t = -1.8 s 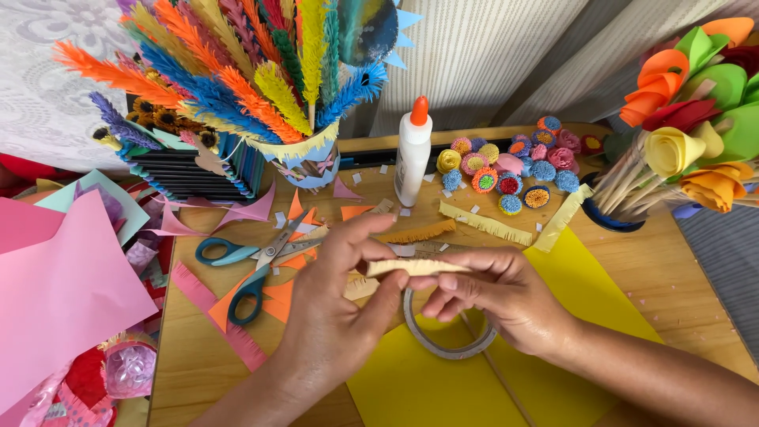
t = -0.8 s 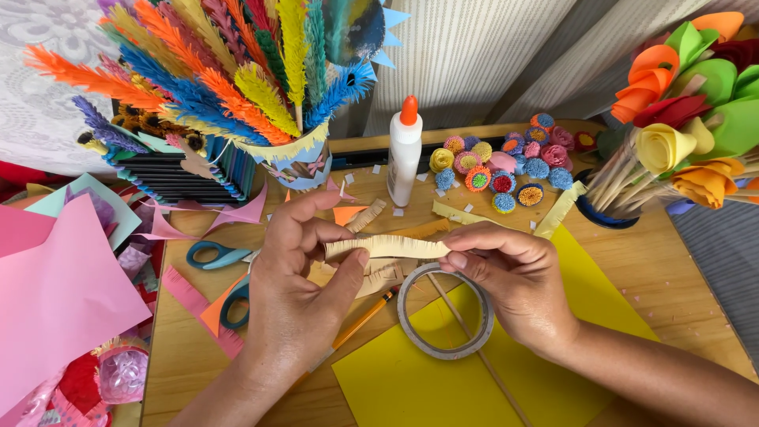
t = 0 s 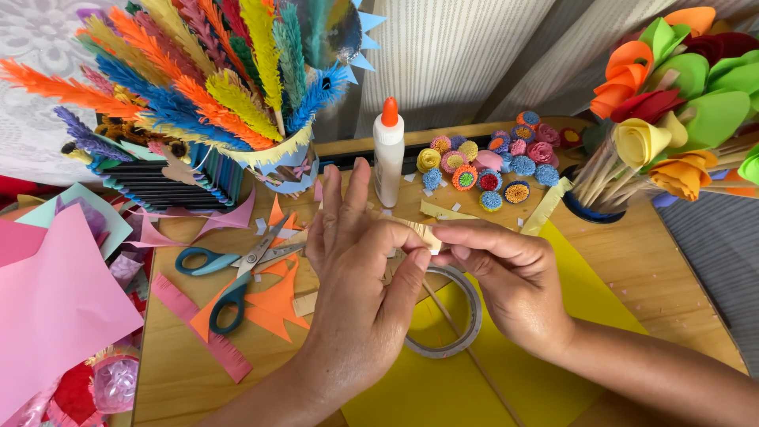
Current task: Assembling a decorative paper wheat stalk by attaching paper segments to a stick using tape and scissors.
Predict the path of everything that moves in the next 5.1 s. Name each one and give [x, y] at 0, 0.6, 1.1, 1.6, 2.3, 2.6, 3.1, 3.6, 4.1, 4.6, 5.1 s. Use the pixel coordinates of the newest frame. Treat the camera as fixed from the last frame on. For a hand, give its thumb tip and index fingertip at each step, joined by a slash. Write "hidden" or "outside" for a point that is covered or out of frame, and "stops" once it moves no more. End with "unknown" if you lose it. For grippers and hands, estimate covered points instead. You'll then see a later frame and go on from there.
cream fringed paper strip: [409, 227] [402, 225] [407, 229] [404, 226] [404, 225] [403, 223] [408, 222] [399, 223] [395, 257] [398, 266] [396, 267]
left hand: [422, 251]/[428, 256] [419, 252]/[423, 253] [424, 257]/[422, 258] [429, 258]/[418, 263] [424, 256]/[417, 262] [419, 260]/[419, 259] [399, 282]/[437, 245] [390, 273]/[400, 246] [400, 273]/[398, 217] [410, 282]/[411, 222] [401, 279]/[404, 216]
right hand: [457, 253]/[440, 232] [452, 260]/[436, 236] [444, 265]/[443, 225] [445, 252]/[439, 230] [445, 252]/[441, 225] [445, 249]/[441, 221] [448, 243]/[451, 206] [454, 239]/[460, 197] [436, 265]/[440, 201] [430, 272]/[442, 213] [432, 273]/[457, 247]

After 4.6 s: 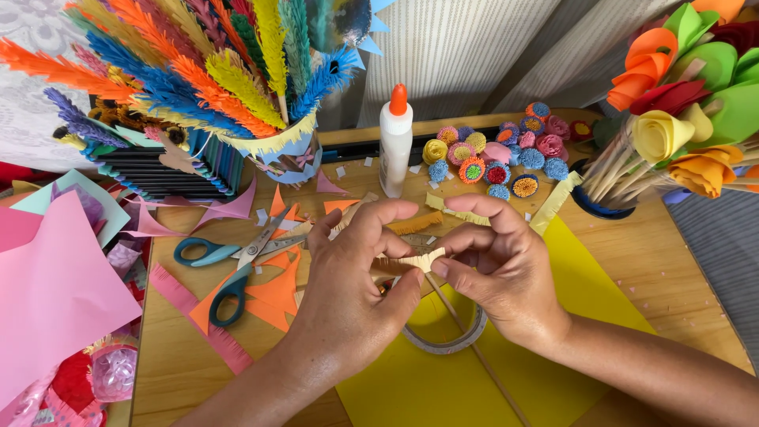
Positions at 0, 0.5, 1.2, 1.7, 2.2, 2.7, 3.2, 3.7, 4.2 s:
left hand: [415, 278]/[417, 216] [407, 275]/[410, 209] [402, 263]/[396, 182] [414, 262]/[408, 188] [417, 261]/[413, 192] [417, 259]/[417, 195] [409, 265]/[402, 179] [412, 268]/[411, 184] [407, 262]/[400, 176]
right hand: [435, 268]/[449, 207] [438, 269]/[464, 242] [444, 261]/[436, 253] [441, 259]/[436, 254] [440, 260]/[433, 254] [443, 261]/[433, 257] [448, 258]/[433, 257] [440, 259]/[436, 260] [450, 233]/[455, 234]

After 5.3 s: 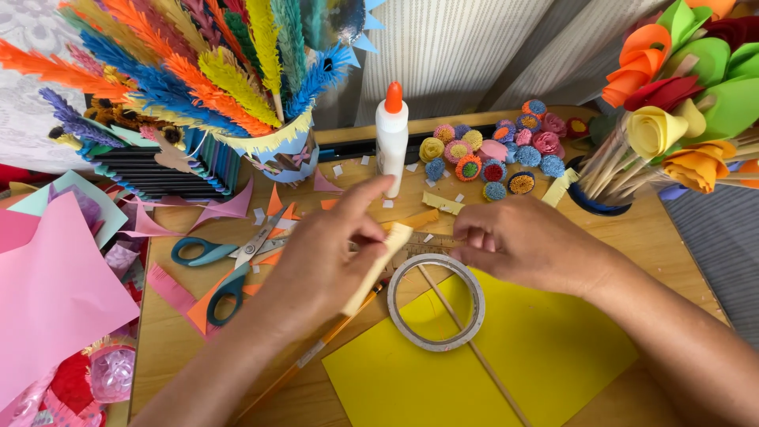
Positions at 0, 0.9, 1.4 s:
cream fringed paper strip: [377, 268] [336, 260] [336, 260]
white tape roll: [435, 302] [425, 319] [418, 319]
left hand: [387, 250]/[397, 182] [229, 293]/[208, 291] [228, 304]/[222, 282]
right hand: [454, 254]/[465, 252] [458, 304]/[421, 263] [448, 317]/[408, 259]

